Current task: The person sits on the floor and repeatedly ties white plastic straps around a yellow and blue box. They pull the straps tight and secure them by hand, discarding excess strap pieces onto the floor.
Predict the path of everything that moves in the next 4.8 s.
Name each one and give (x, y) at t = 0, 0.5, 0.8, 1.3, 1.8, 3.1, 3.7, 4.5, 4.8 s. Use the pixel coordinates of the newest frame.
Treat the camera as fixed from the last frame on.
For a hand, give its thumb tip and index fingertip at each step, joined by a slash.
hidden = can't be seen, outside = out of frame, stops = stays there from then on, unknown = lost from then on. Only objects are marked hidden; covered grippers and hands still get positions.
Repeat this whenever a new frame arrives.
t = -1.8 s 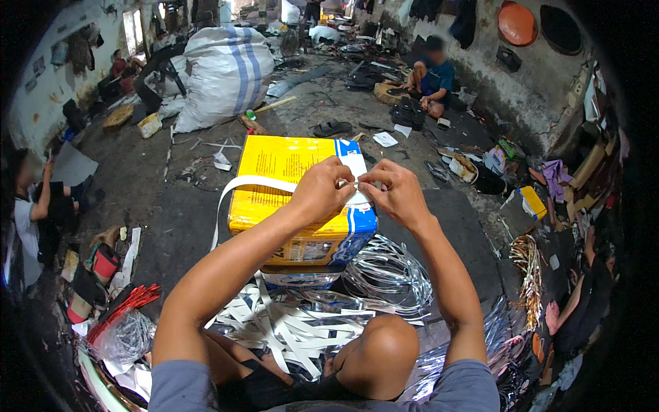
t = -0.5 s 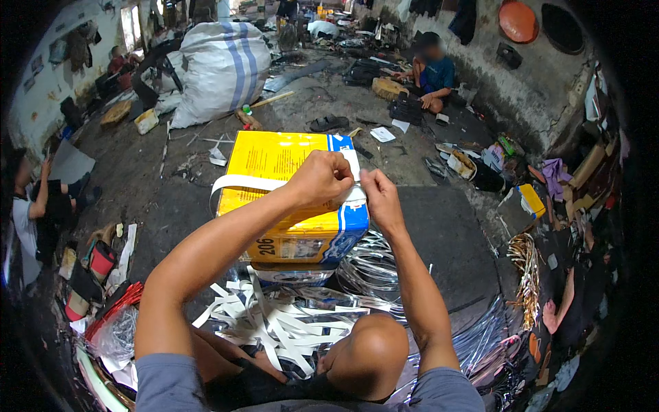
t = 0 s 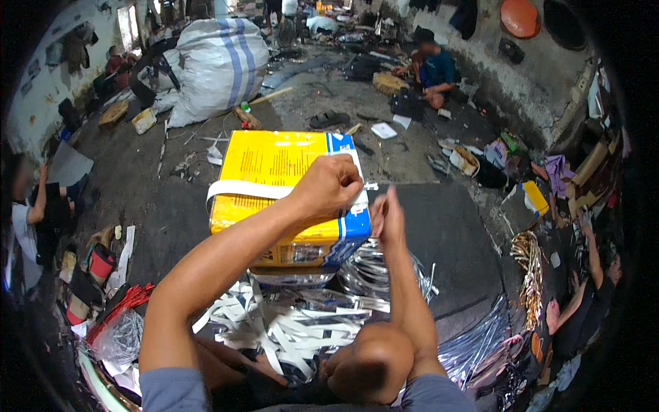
white and silver strap: (247, 188) (245, 188) (251, 188) (262, 185) (358, 241) hidden hidden hidden hidden
left hand: (356, 184)/(354, 184) (357, 184)/(353, 181) (354, 184)/(352, 181) (356, 184)/(354, 182) (356, 186)/(355, 185) (358, 203)/(369, 191) (329, 317)/(343, 301) (289, 314)/(291, 291) (306, 324)/(310, 287)
right hand: (384, 188)/(370, 201) (359, 151)/(364, 169) (362, 166)/(360, 174) (352, 242)/(354, 245) (359, 272)/(362, 274) (432, 288)/(433, 292) (321, 328)/(321, 324) (325, 333)/(329, 329) (331, 324)/(334, 312)

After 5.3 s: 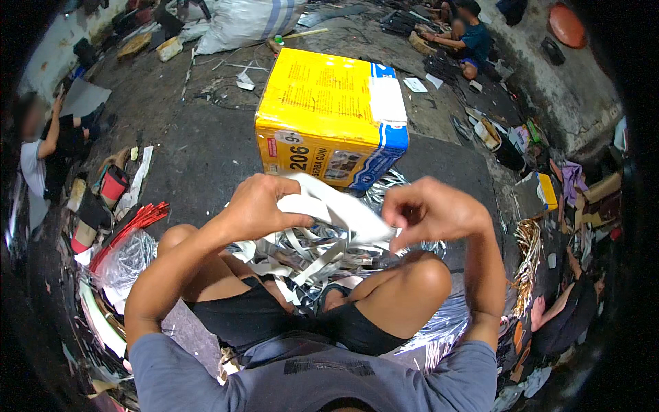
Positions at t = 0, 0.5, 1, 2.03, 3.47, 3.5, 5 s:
white and silver strap: (335, 204) (313, 128) (278, 89) (284, 88) (296, 96) (296, 96) (386, 174)
left hand: (311, 226)/(303, 207) (243, 123)/(239, 127) (366, 98)/(372, 74) (384, 113)/(381, 110) (398, 117)/(396, 115) stops
right hand: (393, 251)/(394, 223) (383, 143)/(381, 152) (379, 103)/(385, 97) (397, 116)/(398, 111) (409, 93)/(403, 111) (405, 92)/(404, 108) (380, 212)/(381, 215)

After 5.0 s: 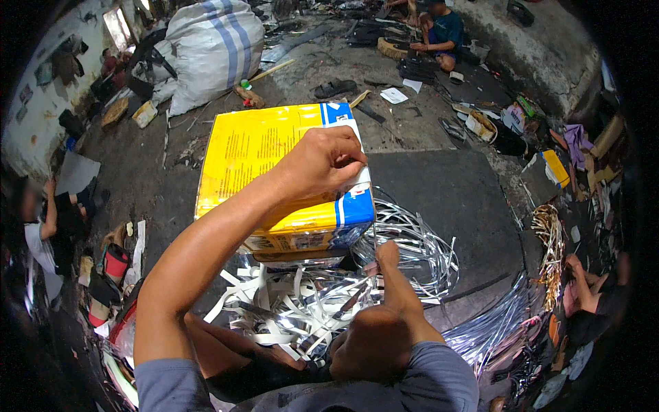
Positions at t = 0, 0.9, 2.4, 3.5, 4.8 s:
left hand: (358, 166)/(360, 164) (371, 182)/(359, 175) (160, 169)/(154, 163) (341, 159)/(337, 156) (357, 157)/(352, 155)
right hand: (382, 246)/(385, 248) (442, 249)/(437, 256) (344, 152)/(347, 141) (355, 160)/(354, 150) (375, 132)/(370, 155)

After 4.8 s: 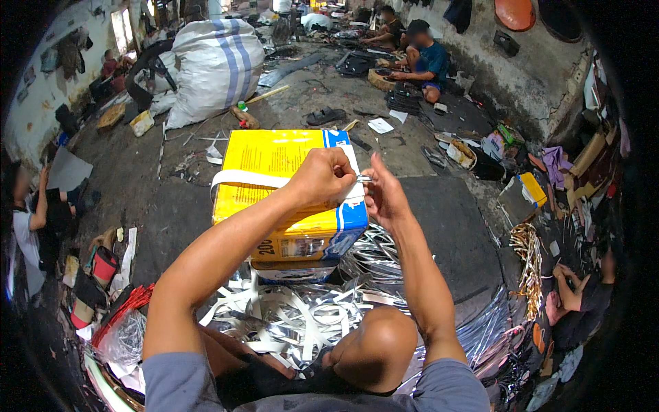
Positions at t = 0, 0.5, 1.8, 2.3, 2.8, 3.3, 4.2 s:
white and silver strap: (247, 177) (244, 178) (362, 229) (366, 223) hidden hidden hidden
white and silver strap: hidden hidden hidden hidden hidden (310, 323) (308, 286)
left hand: (352, 177)/(348, 175) (349, 175)/(345, 174) (348, 187)/(357, 182) (354, 195)/(359, 184) (368, 224)/(377, 201) (298, 338)/(307, 324) (289, 298)/(287, 291)
right hand: (367, 157)/(362, 177) (356, 182)/(354, 188) (372, 268)/(375, 268) (397, 271)/(402, 273) (329, 310)/(336, 303) (317, 325)/(322, 320) (335, 287)/(337, 279)

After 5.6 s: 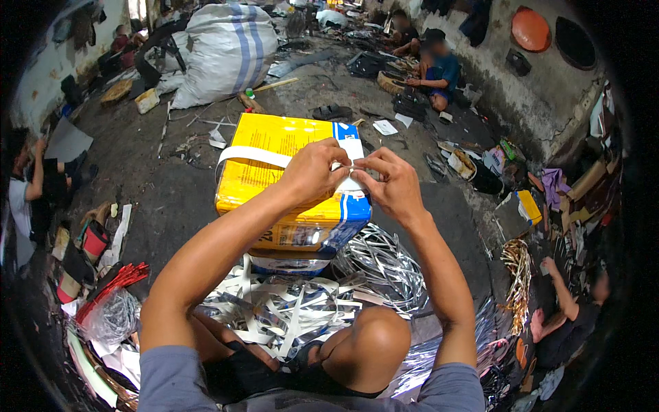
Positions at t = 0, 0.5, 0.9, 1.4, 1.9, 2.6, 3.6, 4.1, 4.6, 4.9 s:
white and silver strap: (252, 153) (249, 154) (254, 154) (251, 158) (252, 161) (248, 164) (353, 229) (355, 225) (361, 221) (371, 224)
left hand: (346, 171)/(343, 166) (347, 174)/(344, 169) (346, 168)/(343, 166) (354, 172)/(350, 171) (359, 172)/(355, 172) (356, 172)/(352, 169) (357, 176)/(356, 175) (352, 185)/(361, 178) (349, 190)/(360, 183) (356, 193)/(370, 180)
right hand: (356, 175)/(359, 166) (360, 175)/(360, 166) (358, 168)/(365, 164) (367, 164)/(367, 179) (390, 156)/(376, 180) (356, 171)/(352, 177) (353, 263)/(355, 265) (362, 265)/(362, 268) (378, 265)/(379, 267) (400, 270)/(401, 274)

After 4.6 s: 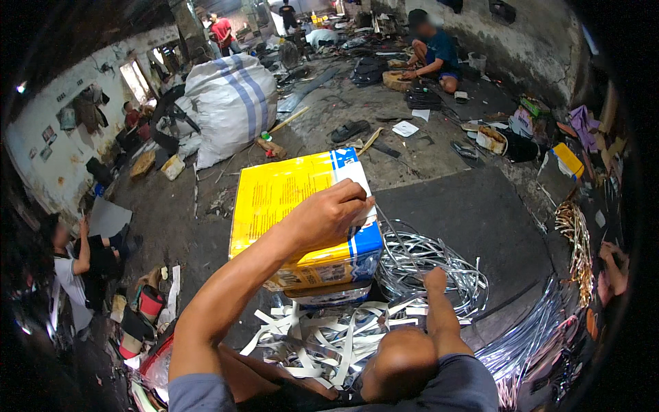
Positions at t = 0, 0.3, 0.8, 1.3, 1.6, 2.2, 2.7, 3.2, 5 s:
white and silver strap: (397, 237) (415, 233) hidden hidden hidden hidden hidden hidden hidden
white and silver strap: hidden hidden hidden (342, 320) (321, 285) (308, 301) (263, 217) (253, 213) (263, 216)
left hand: (360, 217)/(369, 206) (367, 219)/(379, 200) (367, 278)/(380, 262) (361, 333)/(361, 291) (308, 306)/(325, 325) (313, 329)/(326, 304) (218, 214)/(209, 201) (349, 198)/(347, 191) (371, 196)/(366, 197)
right hand: (431, 273)/(432, 275) (454, 273)/(456, 276) (372, 338)/(375, 335) (354, 314)/(348, 308) (361, 216)/(362, 202) (313, 255)/(310, 240) (360, 186)/(360, 179) (362, 195)/(361, 185) (384, 185)/(383, 198)

